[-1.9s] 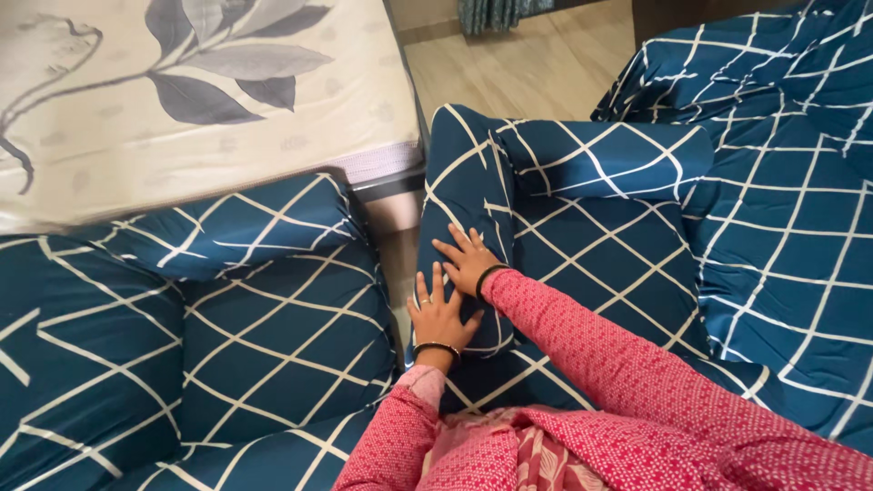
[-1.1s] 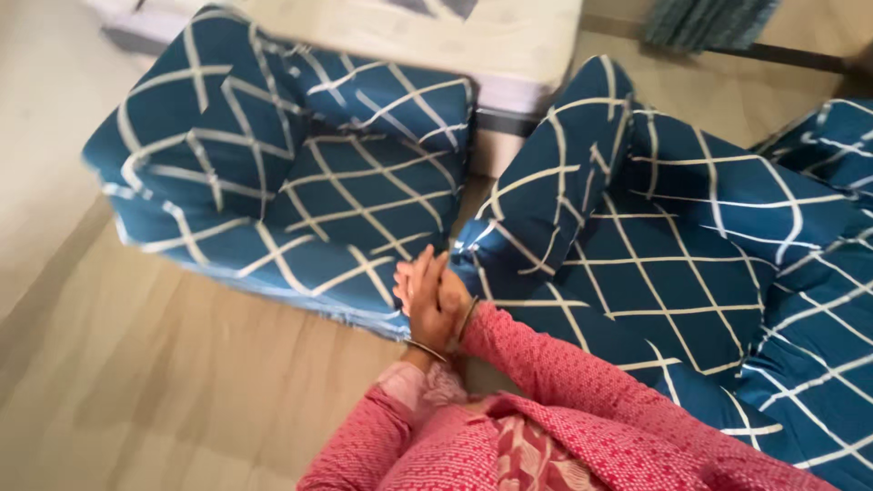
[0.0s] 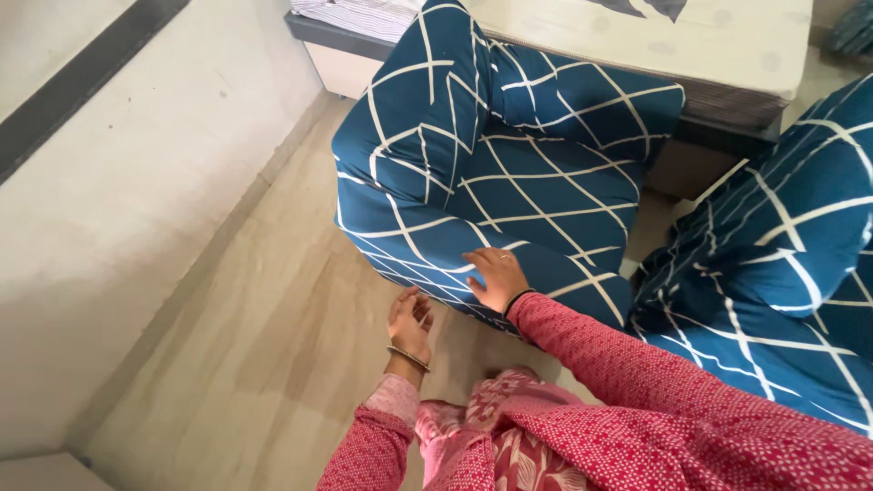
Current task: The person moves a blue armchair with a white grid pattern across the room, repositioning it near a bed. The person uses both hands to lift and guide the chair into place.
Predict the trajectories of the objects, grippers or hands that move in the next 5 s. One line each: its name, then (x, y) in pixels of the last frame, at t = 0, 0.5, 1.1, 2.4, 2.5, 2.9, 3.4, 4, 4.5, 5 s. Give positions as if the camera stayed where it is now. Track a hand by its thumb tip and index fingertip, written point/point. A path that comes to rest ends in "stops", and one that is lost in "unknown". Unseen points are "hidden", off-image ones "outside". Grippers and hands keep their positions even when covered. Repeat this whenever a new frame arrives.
blue armchair with white grid pattern: (491, 170) (500, 168) (498, 166) (489, 168) (489, 168) (490, 168) (482, 171) (451, 137) (466, 118) (488, 110)
left hand: (412, 297)/(415, 289) (405, 222)/(388, 204) (402, 181)/(372, 130) (388, 190)/(369, 135) (388, 189)/(370, 135) (389, 190)/(369, 136) (396, 199)/(390, 154) (363, 208)/(395, 188) (397, 113)/(411, 106) (435, 81)/(471, 73)
right hand: (471, 279)/(467, 256) (457, 273)/(472, 240) (447, 275)/(475, 247) (419, 266)/(463, 249) (421, 267)/(464, 249) (429, 283)/(464, 247) (421, 163)/(445, 154) (396, 126)/(430, 86) (416, 106)/(466, 81) (412, 92)/(472, 79)

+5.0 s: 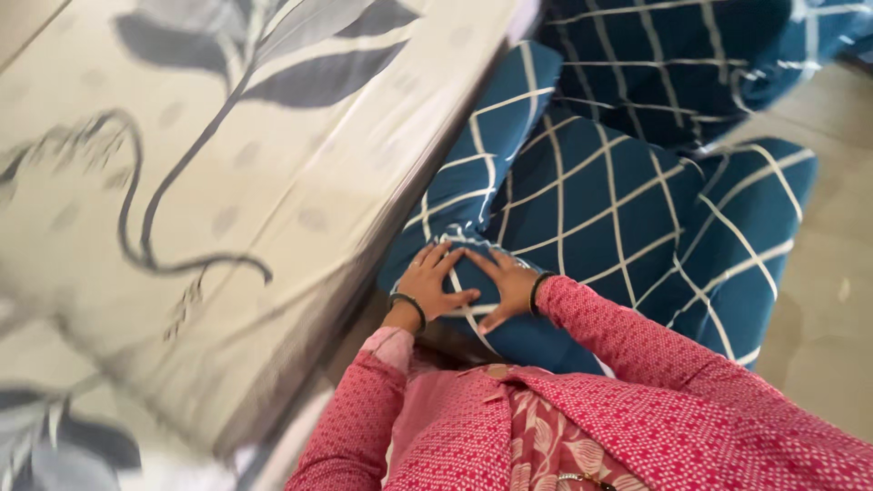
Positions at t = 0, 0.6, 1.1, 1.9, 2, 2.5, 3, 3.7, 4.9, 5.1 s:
blue armchair with white grid pattern: (587, 232) (561, 237) (572, 234) (572, 224) (579, 225) (575, 228) (589, 251) (591, 254) (586, 241) (587, 237)
left hand: (473, 299)/(460, 250) (439, 293)/(475, 252) (416, 283)/(478, 242) (430, 288)/(474, 265) (436, 284)/(472, 257) (426, 289)/(466, 246) (456, 325)/(490, 280) (459, 288)/(476, 280) (450, 312)/(539, 327) (455, 311)/(538, 328)
right hand: (485, 334)/(470, 250) (451, 317)/(490, 259) (457, 269)/(498, 260) (420, 251)/(449, 233) (404, 268)/(424, 262) (413, 267)/(427, 276) (440, 308)/(449, 316) (570, 317)/(597, 321) (623, 344)/(682, 413) (621, 343)/(681, 411)

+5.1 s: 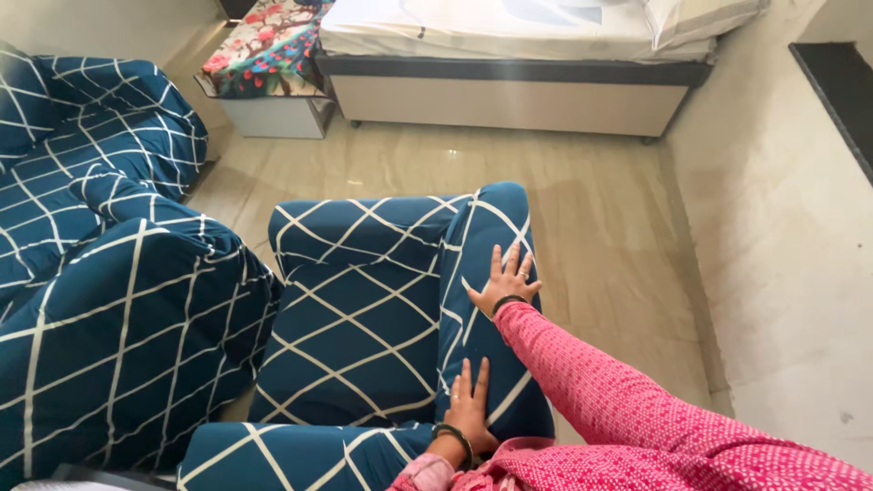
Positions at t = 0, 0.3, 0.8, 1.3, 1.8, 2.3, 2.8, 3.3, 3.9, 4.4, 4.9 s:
blue armchair with white grid pattern: (389, 341) (382, 335) (387, 331) (390, 318) (389, 309) (390, 305) (392, 303) (390, 300) (398, 293) (397, 289) (371, 284)
left hand: (500, 445)/(483, 357) (498, 445)/(487, 359) (503, 445)/(487, 357) (504, 415)/(488, 338) (506, 405)/(488, 330) (505, 395)/(488, 323) (494, 392)/(489, 326) (346, 391)/(343, 351) (273, 434)/(284, 403) (253, 425)/(275, 405) (241, 418)/(268, 389)
right hand: (468, 291)/(499, 244) (470, 292)/(499, 244) (471, 289)/(497, 240) (473, 273)/(495, 230) (473, 266)/(494, 226) (473, 262)/(494, 221) (474, 262)/(493, 218) (406, 308)/(417, 263) (355, 383)/(346, 359) (326, 413)/(332, 400) (300, 397)/(312, 391)

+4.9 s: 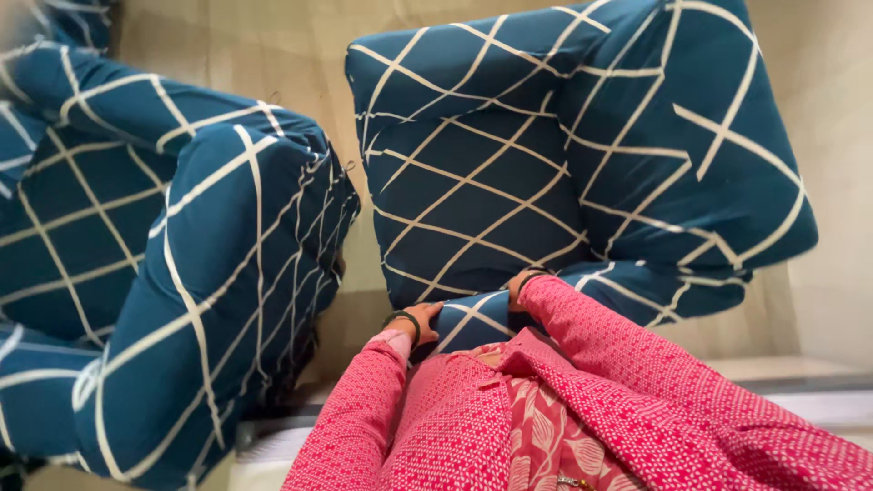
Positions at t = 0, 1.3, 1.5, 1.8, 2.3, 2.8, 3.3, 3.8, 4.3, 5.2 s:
blue armchair with white grid pattern: (552, 170) (560, 238) (561, 235) (562, 223) (568, 195) (573, 176) (575, 162) (576, 158) (577, 149) (572, 139)
left hand: (437, 337)/(441, 302) (434, 369)/(455, 311) (431, 365)/(453, 307) (436, 355)/(459, 295) (449, 338)/(469, 278) (451, 320)/(472, 260) (450, 305)/(470, 249) (456, 298)/(468, 251) (454, 284)/(468, 239) (455, 266)/(470, 226)
right hand: (510, 307)/(507, 296) (507, 364)/(478, 297) (503, 357)/(476, 292) (507, 344)/(480, 278) (516, 324)/(490, 260) (518, 307)/(494, 242) (515, 295)/(499, 232) (514, 289)/(502, 233) (518, 277)/(501, 222) (515, 261)/(499, 207)

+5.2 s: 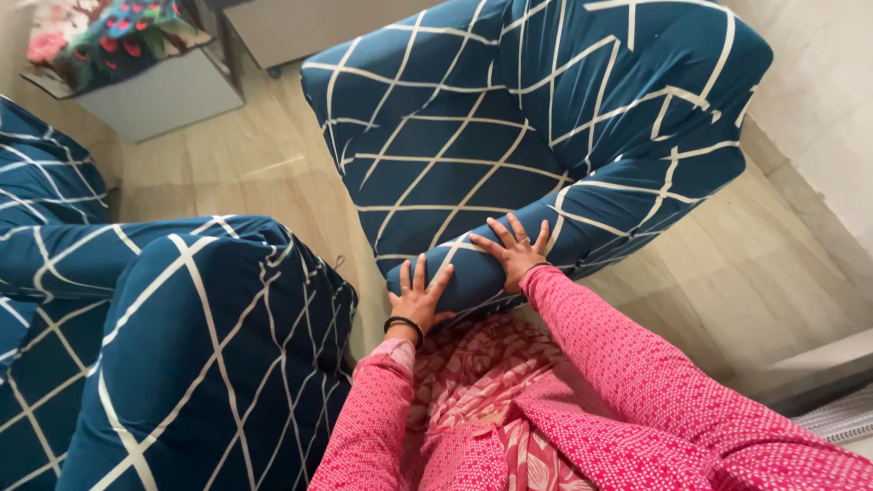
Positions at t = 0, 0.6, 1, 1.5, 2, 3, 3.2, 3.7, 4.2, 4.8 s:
blue armchair with white grid pattern: (518, 143) (506, 120) (484, 113) (493, 117) (452, 56) (470, 55) (466, 42) (480, 15) (470, 16) (473, 24)
left hand: (451, 318)/(451, 267) (451, 325)/(450, 269) (384, 279)/(390, 281) (305, 210)/(313, 199) (322, 143)/(327, 104) (369, 79)/(389, 60) (362, 80)/(387, 55) (345, 75)/(381, 51) (334, 66)/(378, 46) (332, 66)/(377, 47)
right hand: (510, 289)/(472, 236) (509, 285)/(471, 234) (479, 282)/(471, 237) (443, 273)/(459, 260) (367, 135)/(354, 92) (405, 24)/outside (409, 37)/(414, 7) (376, 40)/(426, 24) (373, 36)/(429, 16) (378, 42)/(429, 20)

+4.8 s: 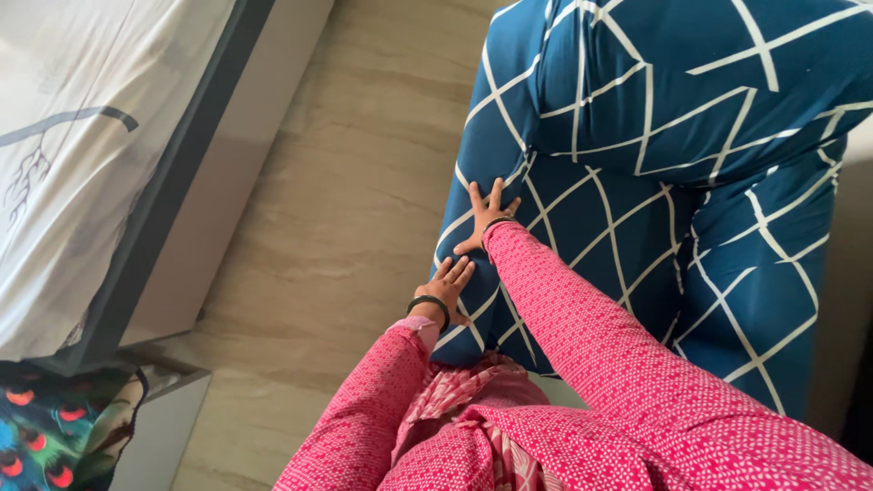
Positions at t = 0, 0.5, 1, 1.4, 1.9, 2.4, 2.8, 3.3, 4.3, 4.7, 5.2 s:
blue armchair with white grid pattern: (634, 191) (645, 196) (644, 225) (641, 221) (677, 188) (679, 176) (701, 207) (755, 260) (859, 263) (847, 256) (823, 247)
left hand: (465, 329)/(472, 262) (461, 322)/(472, 262) (449, 329)/(460, 283) (468, 342)/(455, 282) (490, 297)/(441, 267) (466, 290)/(433, 273) (677, 310)/(644, 285) (778, 377)/(748, 357) (831, 350)/(777, 320) (846, 333)/(774, 326) (831, 330)/(767, 329)
right hand: (457, 254)/(474, 182) (475, 248)/(474, 190) (580, 305)/(584, 268) (722, 333)/(735, 293) (757, 315)/(741, 267) (752, 311)/(737, 263) (782, 325)/(747, 283) (822, 297)/(773, 288) outside outside/(860, 141) outside/(836, 146)

